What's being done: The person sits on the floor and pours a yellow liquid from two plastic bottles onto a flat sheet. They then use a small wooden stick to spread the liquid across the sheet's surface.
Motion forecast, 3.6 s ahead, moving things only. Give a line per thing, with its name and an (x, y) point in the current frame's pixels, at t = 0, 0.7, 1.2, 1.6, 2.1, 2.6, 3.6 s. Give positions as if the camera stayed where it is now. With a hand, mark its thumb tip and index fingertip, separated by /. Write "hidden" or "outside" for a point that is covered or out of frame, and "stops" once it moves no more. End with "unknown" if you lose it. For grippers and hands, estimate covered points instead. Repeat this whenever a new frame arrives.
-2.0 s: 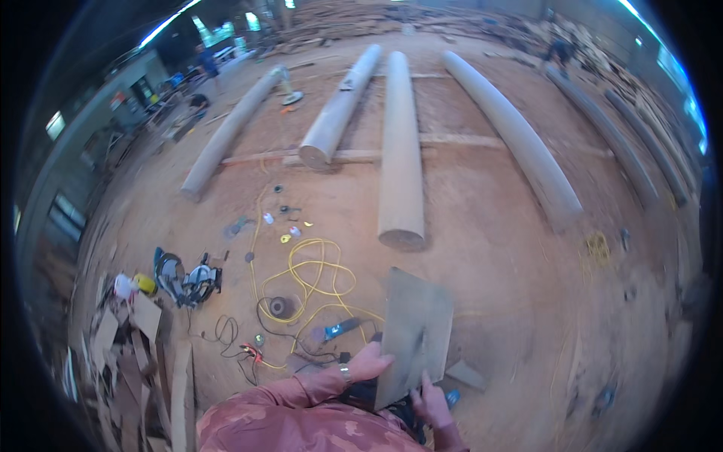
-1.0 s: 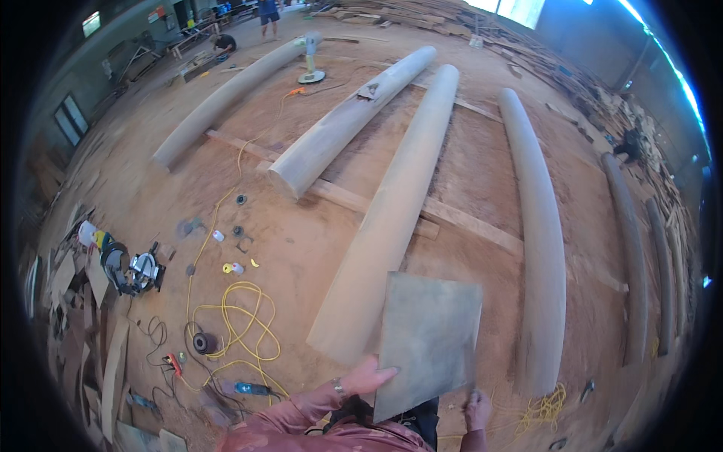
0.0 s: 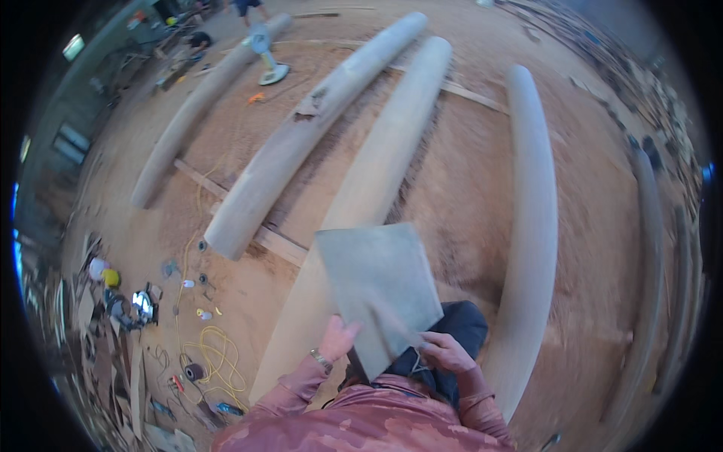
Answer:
grey square sheet: (378, 288) (485, 136) (488, 79) (478, 41) (477, 15) (502, 5) (556, 23)
flat wooden stick: (398, 325) (506, 155) (507, 94) (491, 56) (492, 32) (513, 20) hidden
left hand: (359, 324)/(359, 316) (483, 152)/(478, 164) (485, 85)/(483, 92) (480, 45)/(476, 52) (475, 14)/(473, 17) (498, 2)/(497, 4) (550, 16)/(549, 16)
right hand: (423, 345)/(413, 343) (522, 171)/(515, 172) (520, 102)/(519, 103) (502, 63)/(504, 66) (500, 35)/(500, 37) (514, 20)/(516, 22) (571, 31)/(571, 33)

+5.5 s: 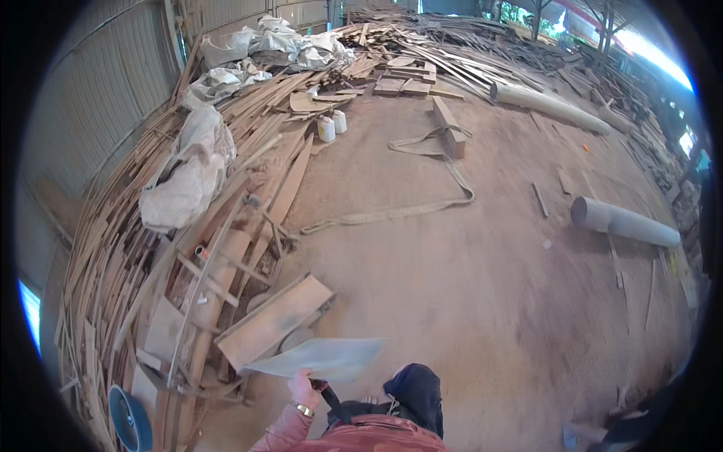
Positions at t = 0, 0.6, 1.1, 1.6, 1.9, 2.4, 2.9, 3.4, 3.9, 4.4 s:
grey square sheet: (319, 359) (377, 213) (389, 150) (390, 99) (383, 97) (369, 110) (369, 128) stops
flat wooden stick: hidden (505, 207) (484, 175) (413, 95) (393, 91) (376, 99) (372, 125) stops
stained jerrycan with yellow label: (339, 122) (339, 122) (339, 122) (339, 122) (339, 122) (339, 122) (339, 122) (332, 111) (308, 89) (339, 121)
left hand: (305, 377)/(306, 376) (364, 206)/(367, 211) (386, 139)/(386, 142) (387, 90)/(387, 92) (382, 88)/(382, 91) (369, 105)/(370, 108) (344, 124)/(334, 126) (327, 100)/(324, 104) (313, 92)/(308, 92) (336, 117)/(331, 118)
right hand: (468, 435)/(468, 437) (501, 214)/(500, 218) (479, 176)/(479, 181) (421, 97)/(422, 100) (404, 89)/(405, 91) (385, 96)/(384, 97) (377, 120)/(375, 121) (377, 124)/(375, 124) stops

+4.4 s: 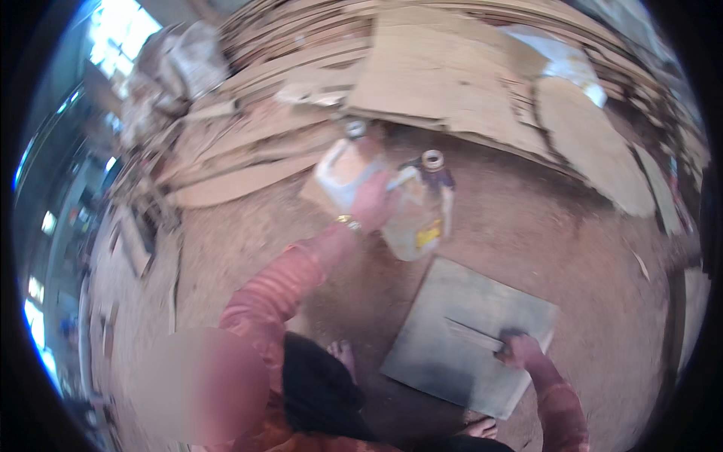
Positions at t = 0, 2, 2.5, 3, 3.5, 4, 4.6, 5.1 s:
grey square sheet: (472, 337) (472, 337) (472, 337) (468, 337) (461, 341) (575, 358) hidden (686, 169)
flat wooden stick: (483, 337) (488, 334) (474, 312) (475, 328) (484, 349) (523, 399) hidden (684, 205)
white plastic jerrycan: (348, 169) (301, 136) (347, 191) (343, 180) stops
left hand: (398, 192)/(388, 176) (252, 128)/(249, 144) (322, 168)/(310, 155) (389, 312)/(388, 303) (393, 313)/(393, 311) (524, 377)/(515, 357) unknown
right hand: (495, 357)/(502, 344) (501, 354)/(505, 339) (486, 340)/(490, 331) (485, 349)/(490, 341) (493, 371)/(498, 367) (514, 449)/(508, 446) unknown

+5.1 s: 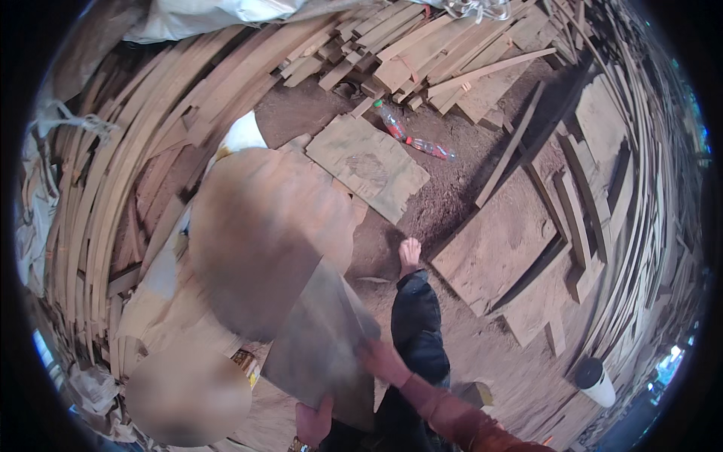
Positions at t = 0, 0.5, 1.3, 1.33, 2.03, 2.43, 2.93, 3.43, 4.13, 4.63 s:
grey square sheet: (324, 345) (380, 317) (351, 359) (344, 360) (319, 392) (329, 377) (337, 395) stops
flat wooden stick: (354, 320) (384, 134) hidden hidden hidden hidden (361, 290) hidden hidden hidden
red-label bottle of yellow liquid: (392, 122) (388, 119) hidden hidden hidden outside (361, 315) (360, 256) (296, 427) hidden
clear bottle with red cap: (430, 148) (430, 148) (430, 148) (430, 148) (430, 148) (430, 148) (430, 148) (430, 148) (430, 215) hidden
green bottle cap: (377, 103) (377, 103) hidden hidden hidden hidden (340, 312) (345, 233) (249, 439) hidden
left hand: (331, 400)/(326, 392) (392, 356)/(388, 358) (374, 407)/(371, 405) (367, 410)/(364, 408) (316, 440)/(320, 432) (323, 414)/(326, 406) (410, 336)/(369, 320) (386, 271)/(368, 267) (318, 437)/(296, 411) unknown
right hand: (358, 350)/(361, 345) (397, 144)/(401, 128) (685, 161)/outside unknown

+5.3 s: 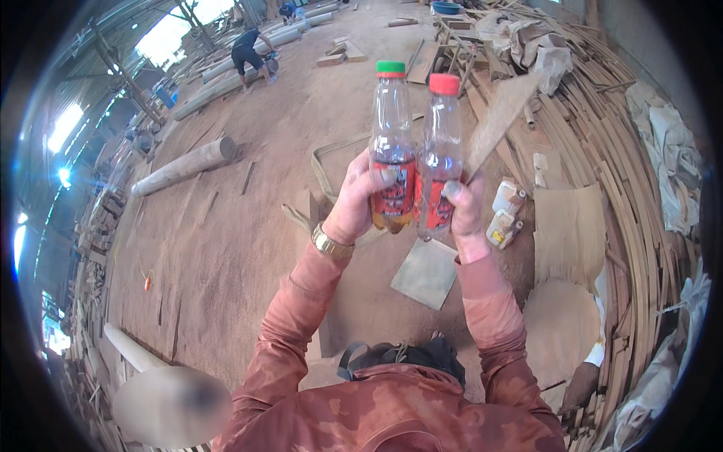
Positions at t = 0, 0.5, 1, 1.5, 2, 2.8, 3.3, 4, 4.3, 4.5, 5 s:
flat wooden stick: (495, 127) (524, 146) (467, 268) (423, 332) (420, 310) (416, 275) stops
red-label bottle of yellow liquid: (392, 153) (450, 129) (451, 172) (429, 237) (439, 264) (433, 263) (431, 263) (433, 261) (438, 258) stops
clear bottle with red cap: (438, 158) (496, 161) (445, 262) (409, 322) (418, 325) stops
green bottle cap: (391, 68) (487, 129) (466, 185) (430, 254) (433, 277) (425, 275) (431, 277) (425, 273) (431, 276) (428, 279) (418, 293)
left hand: (388, 171)/(407, 146) (439, 146)/(450, 111) (441, 169)/(457, 162) (423, 228)/(437, 233) (439, 252)/(447, 262) (435, 251)/(440, 263) (427, 250)/(435, 258) (433, 248)/(441, 252) (433, 251)/(441, 255) (434, 251)/(440, 255) (440, 249)/(447, 255)
right hand: (446, 181)/(428, 155) (485, 181)/(492, 160) (435, 264)/(446, 271) (410, 317)/(407, 329) (409, 327)/(410, 342) (430, 281)/(416, 278) (438, 276)/(429, 277) (431, 276)/(419, 273) (428, 275)/(432, 281) (425, 276)/(431, 283) (414, 292)/(417, 298)

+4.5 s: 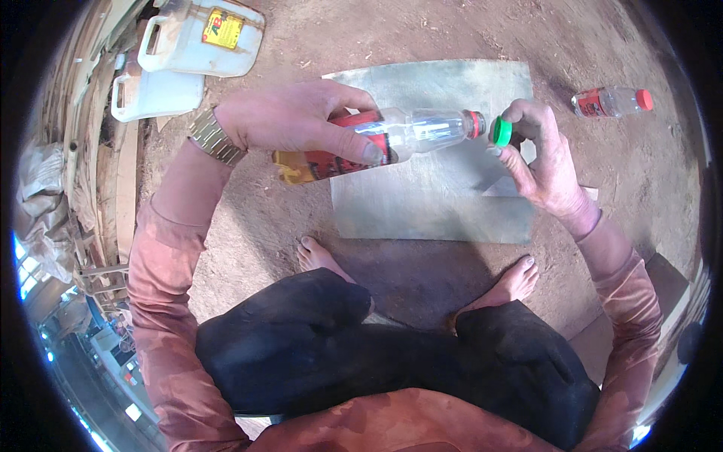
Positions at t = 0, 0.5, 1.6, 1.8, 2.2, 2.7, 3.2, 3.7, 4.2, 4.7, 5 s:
stained jerrycan with yellow label: (203, 38) (203, 38) (203, 38) (203, 38) (203, 38) (207, 34) (137, 33) (95, 27) (243, 29) outside outside
red-label bottle of yellow liquid: (378, 141) (375, 137) (426, 149) (443, 144) (451, 141) (436, 161) (424, 165) (423, 173) (417, 164) (434, 156) (435, 152)
green bottle cap: (500, 131) (508, 149) (495, 120) (491, 114) stops
left hand: (371, 168)/(372, 133) (349, 151)/(353, 114) (425, 180)/(432, 130) (432, 170)/(437, 129) (432, 168)/(432, 123) (193, 32)/(163, 48) (128, 108)/(87, 128) (76, 127)/(38, 179) (209, 12)/(191, 29) (224, 3)/(193, 8) (311, 16)/outside
right hand: (491, 150)/(500, 110) (511, 162)/(517, 144) (486, 149)/(478, 122) (485, 156)/(476, 133) (453, 178)/(443, 134) (427, 190)/(422, 142) (422, 190)/(412, 141) (427, 193)/(410, 147) (416, 187)/(407, 141) (428, 189)/(422, 136) (436, 184)/(429, 134)

